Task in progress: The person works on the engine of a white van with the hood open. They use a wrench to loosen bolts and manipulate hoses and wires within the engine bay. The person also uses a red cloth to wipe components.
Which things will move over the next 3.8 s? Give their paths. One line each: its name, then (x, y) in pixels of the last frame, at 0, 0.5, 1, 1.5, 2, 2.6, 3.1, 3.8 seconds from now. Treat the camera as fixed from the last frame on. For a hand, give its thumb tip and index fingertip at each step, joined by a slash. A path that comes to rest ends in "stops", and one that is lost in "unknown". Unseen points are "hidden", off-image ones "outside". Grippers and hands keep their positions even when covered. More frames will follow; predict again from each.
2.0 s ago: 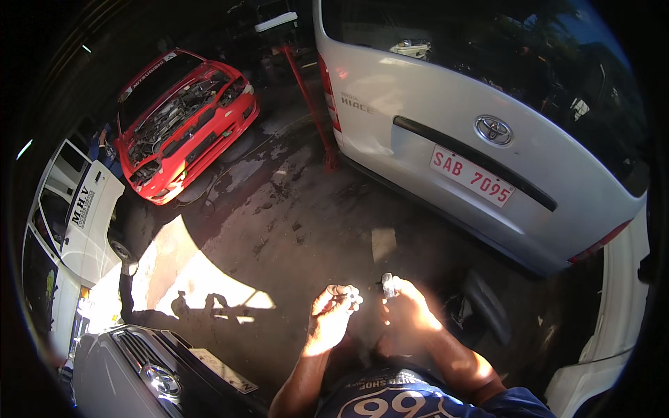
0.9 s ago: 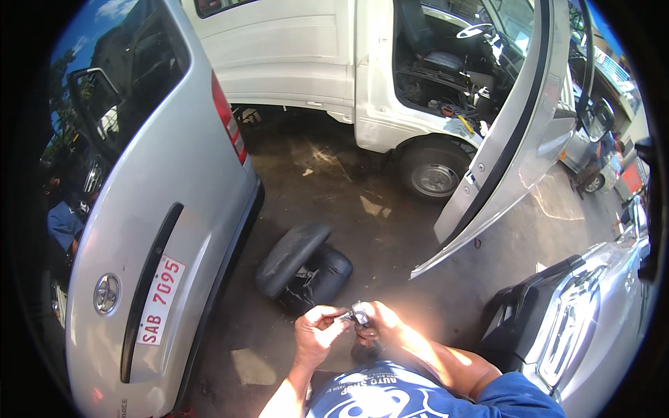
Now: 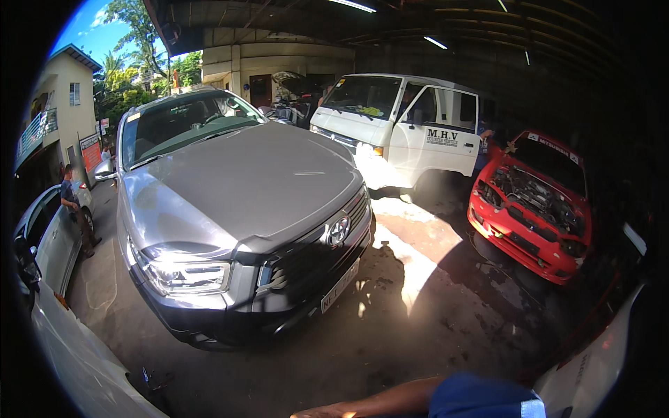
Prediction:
chrome ratchet wrench with socket: hidden hidden hidden (366, 390) (360, 383) (317, 407) outside outside
left hand: outside (358, 407)/(360, 407) (370, 394)/(370, 393) (359, 395)/(357, 397) (342, 373)/(338, 373) (310, 409)/(310, 413) outside outside
right hand: outside (361, 399)/(355, 405) (373, 387)/(375, 396) (366, 387)/(372, 398) (358, 374)/(364, 386) (309, 383)/(309, 401) outside outside

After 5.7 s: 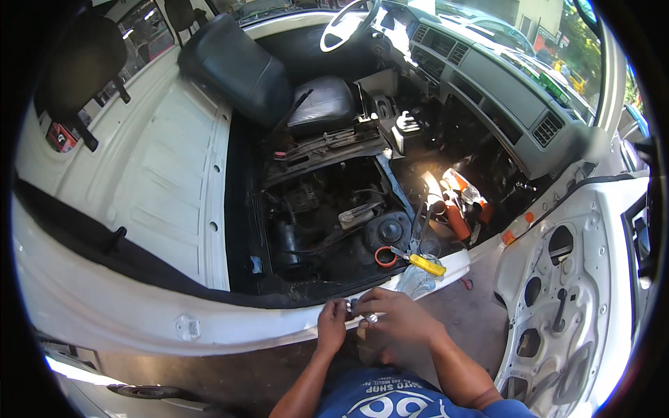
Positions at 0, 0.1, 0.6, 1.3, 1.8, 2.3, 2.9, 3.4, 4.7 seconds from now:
chrome ratchet wrench with socket: (360, 311) (350, 287) (324, 235) (298, 249) (306, 247) (296, 247) hidden hidden (293, 243)
left hand: (343, 304)/(345, 303) (333, 271)/(338, 272) (312, 224)/(316, 227) (270, 229)/(269, 234) stops
right hand: (367, 325)/(358, 311) (353, 302)/(344, 286) (323, 231)/(322, 220) (302, 252)/(303, 252) (304, 250)/(307, 252) (300, 252)/(301, 256) (298, 254)/(296, 258) (298, 258)/(296, 262) (293, 242)/(298, 246)

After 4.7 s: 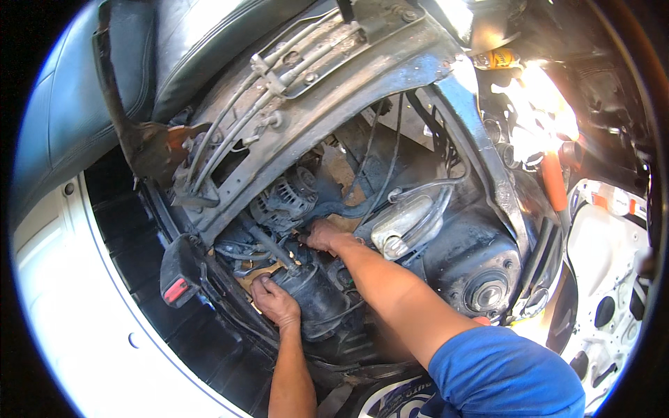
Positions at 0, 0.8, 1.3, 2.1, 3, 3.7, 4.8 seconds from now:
chrome ratchet wrench with socket: (300, 235) (306, 251) (305, 226) (309, 251) (321, 260) (299, 234) (301, 244)
right hand: (300, 238)/(309, 231) (315, 254)/(302, 248) (310, 232)/(308, 223) (319, 255)/(303, 246) (332, 260)/(313, 258) (311, 238)/(300, 230) (307, 254)/(304, 242)

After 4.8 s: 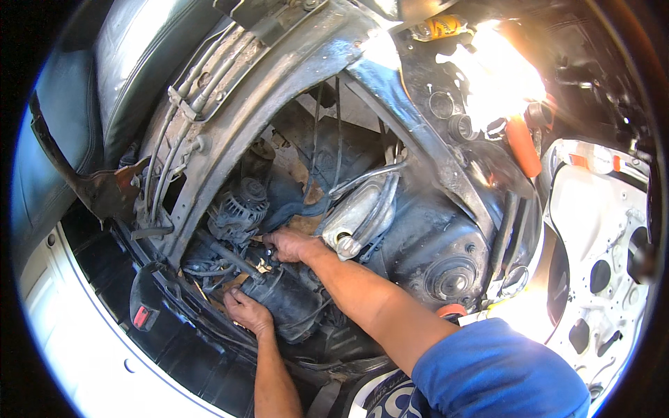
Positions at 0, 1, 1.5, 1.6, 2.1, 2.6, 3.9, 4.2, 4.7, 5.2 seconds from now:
chrome ratchet wrench with socket: (270, 250) (266, 234) (269, 235) (271, 234) hidden hidden hidden hidden hidden hidden
left hand: (233, 289)/(238, 289) (268, 246)/(260, 240) (265, 241)/(258, 241) (266, 242)/(260, 243) (264, 241)/(257, 239) (265, 237)/(263, 228) (281, 254)/(278, 255) (277, 248)/(273, 244) (274, 248)/(269, 242) (270, 240)/(268, 231)
right hand: (277, 258)/(272, 247) (272, 234)/(267, 226) (272, 236)/(270, 230) (278, 230)/(277, 225) (285, 246)/(287, 244) (283, 245)/(286, 243) (274, 243)/(282, 239) stops

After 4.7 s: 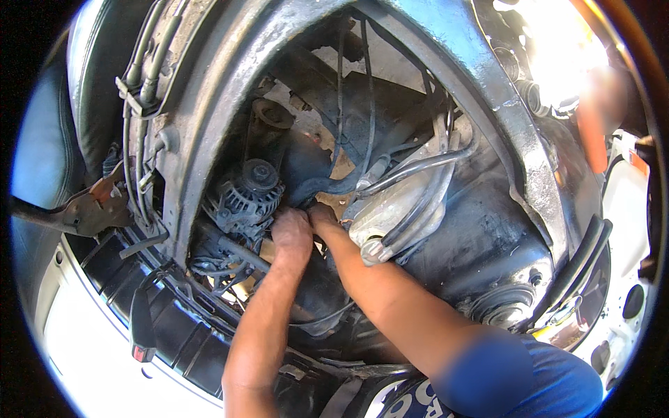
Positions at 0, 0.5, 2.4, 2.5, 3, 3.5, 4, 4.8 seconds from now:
left hand: (299, 227)/(294, 220) (295, 217)/(293, 206) (293, 215)/(288, 208) (296, 219)/(290, 212) (305, 230)/(301, 224) (298, 225)/(294, 222) (289, 209)/(287, 198) (291, 204)/(287, 197)

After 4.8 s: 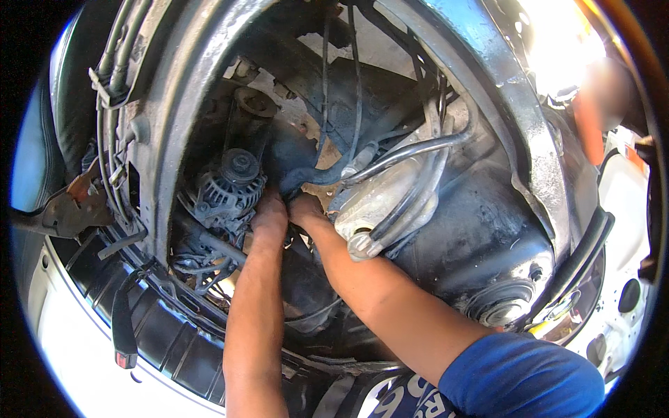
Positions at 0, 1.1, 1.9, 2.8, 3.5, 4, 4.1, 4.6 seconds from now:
left hand: (276, 196)/(272, 189) (292, 227)/(287, 226) (283, 210)/(275, 198) (282, 195)/(278, 187) (276, 197)/(274, 191) (291, 228)/(288, 226) (284, 212)/(281, 205) (300, 235)/(296, 234)

